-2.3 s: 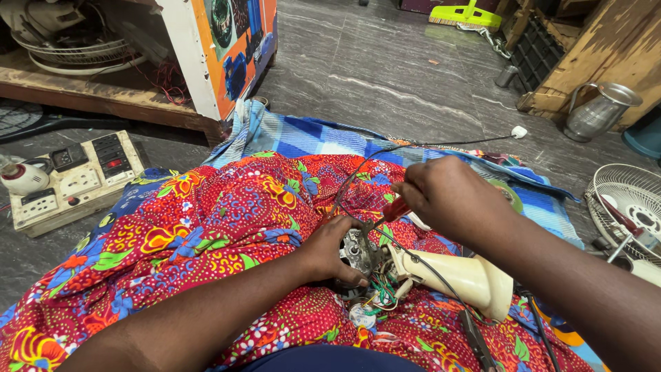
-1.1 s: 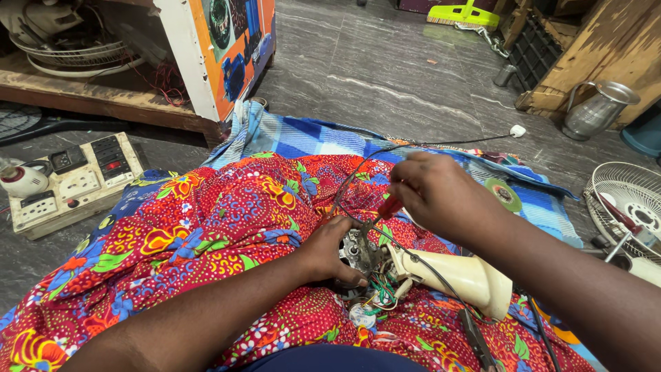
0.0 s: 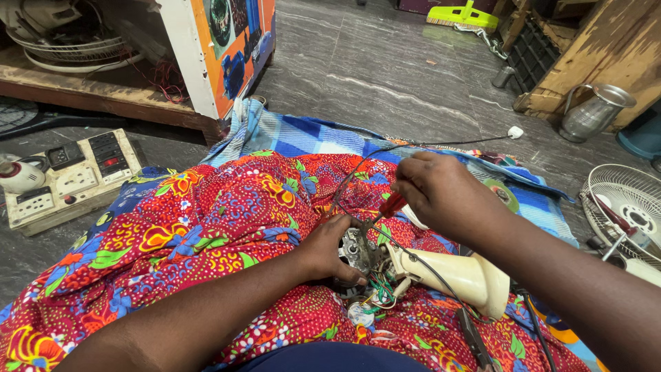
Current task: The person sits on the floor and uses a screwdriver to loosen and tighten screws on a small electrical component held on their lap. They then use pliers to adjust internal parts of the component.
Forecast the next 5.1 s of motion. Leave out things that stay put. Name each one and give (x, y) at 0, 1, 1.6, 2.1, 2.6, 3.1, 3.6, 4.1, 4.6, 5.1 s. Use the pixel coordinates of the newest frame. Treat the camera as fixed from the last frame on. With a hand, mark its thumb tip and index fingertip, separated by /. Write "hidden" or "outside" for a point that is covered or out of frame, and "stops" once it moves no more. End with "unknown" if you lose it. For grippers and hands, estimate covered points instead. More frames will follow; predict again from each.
right hand: (397, 184)/(398, 183) (393, 187)/(393, 173) (388, 197)/(391, 195) (391, 188)/(399, 186) (395, 193)/(398, 186) (390, 199)/(385, 176) (398, 183)/(400, 183) (401, 188)/(403, 180) (400, 197)/(386, 170) (394, 193)/(399, 192)

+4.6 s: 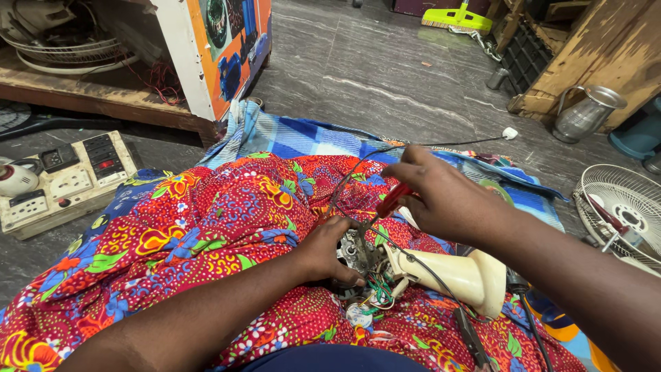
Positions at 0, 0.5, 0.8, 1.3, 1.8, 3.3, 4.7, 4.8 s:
red-handled screwdriver: (393, 199) (388, 206) (385, 208) (386, 206) (387, 203) (400, 206) (381, 210) (378, 217)
right hand: (397, 198)/(384, 171) (391, 194)/(396, 193) (385, 202)/(388, 194) (392, 195)/(395, 189) (392, 195)/(389, 181) (413, 206)/(404, 202) (408, 215)/(376, 216) (408, 223)/(373, 223)

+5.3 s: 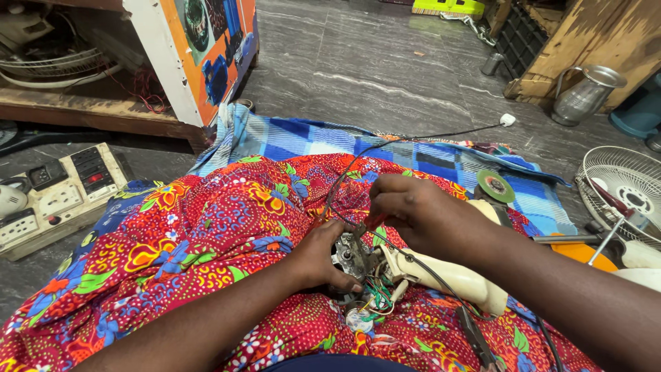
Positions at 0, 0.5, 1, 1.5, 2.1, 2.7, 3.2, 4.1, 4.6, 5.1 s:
red-handled screwdriver: (374, 218) (379, 210) (377, 207) (377, 211) (375, 210) (381, 204) (383, 204) (377, 232) (393, 208) (389, 209)
right hand: (386, 224)/(373, 224) (399, 211)/(380, 205) (389, 211)/(380, 203) (401, 212)/(377, 213) (374, 205)/(383, 202) (389, 203)/(394, 197) (388, 208)/(389, 198) (374, 222)/(387, 227) (390, 209)/(391, 202) (393, 215)/(385, 198)

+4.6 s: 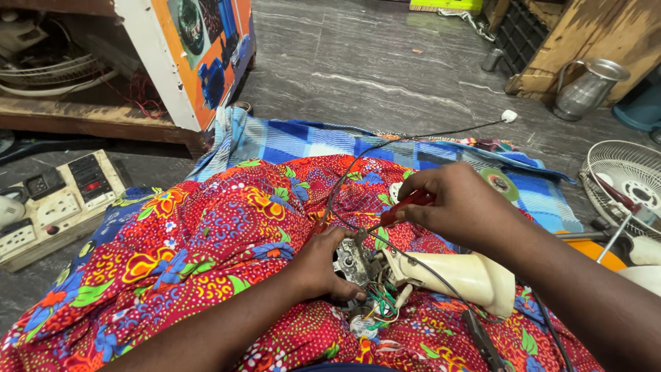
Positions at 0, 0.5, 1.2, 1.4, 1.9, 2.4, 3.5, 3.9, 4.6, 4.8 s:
red-handled screwdriver: (397, 212) (392, 213) (386, 210) (381, 210) stops
right hand: (393, 213)/(394, 206) (396, 219)/(387, 201) (390, 215)/(384, 204) (385, 213)/(387, 208) (388, 219)/(377, 207) (387, 218)/(380, 211) (372, 208)/(386, 181) (386, 224)/(381, 214) (406, 214)/(384, 203) (395, 214)/(393, 205)

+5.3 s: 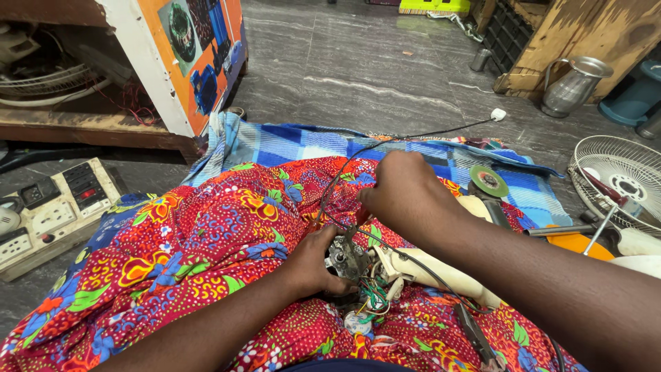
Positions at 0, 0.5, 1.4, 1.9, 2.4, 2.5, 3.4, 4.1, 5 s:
red-handled screwdriver: (365, 213) (366, 213) (366, 212) (365, 213) (369, 212) (369, 213) (367, 214) (367, 223) (358, 229)
right hand: (362, 206)/(383, 207) (381, 220)/(373, 210) (374, 221)/(378, 209) (366, 188)/(391, 198) (374, 209)/(383, 208) (370, 207)/(384, 209) (367, 214)/(376, 212) (377, 229)/(389, 215) (376, 228)/(380, 216)

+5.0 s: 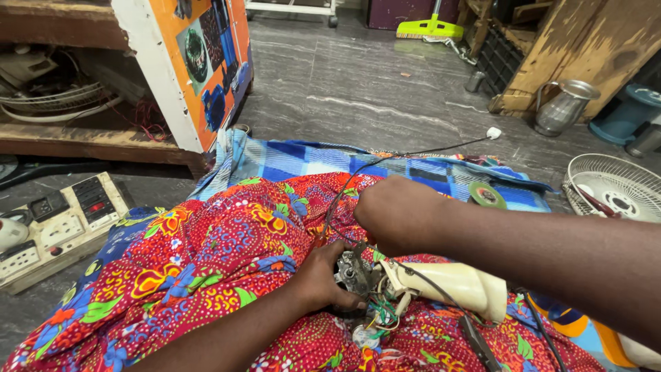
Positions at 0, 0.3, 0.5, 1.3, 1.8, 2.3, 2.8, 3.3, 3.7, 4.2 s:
red-handled screwdriver: (365, 242) (369, 235) (370, 235) (368, 235) (373, 220) (376, 216) (370, 224) (374, 224) stops
left hand: (360, 307)/(351, 252) (360, 307)/(352, 250) (360, 308)/(352, 251) (360, 304)/(351, 245) (369, 240)/(367, 234) (369, 236)/(363, 233) (357, 238)/(357, 244) (363, 300)/(348, 244) (353, 312)/(346, 250) (353, 315)/(347, 250)
right hand: (382, 241)/(385, 229) (379, 240)/(380, 220) (375, 236)/(386, 219) (376, 236)/(388, 224) (373, 209)/(377, 206) (382, 195)/(378, 203) (384, 179)/(397, 205) (382, 171)/(397, 206) (388, 167)/(402, 204) (381, 172)/(395, 206)

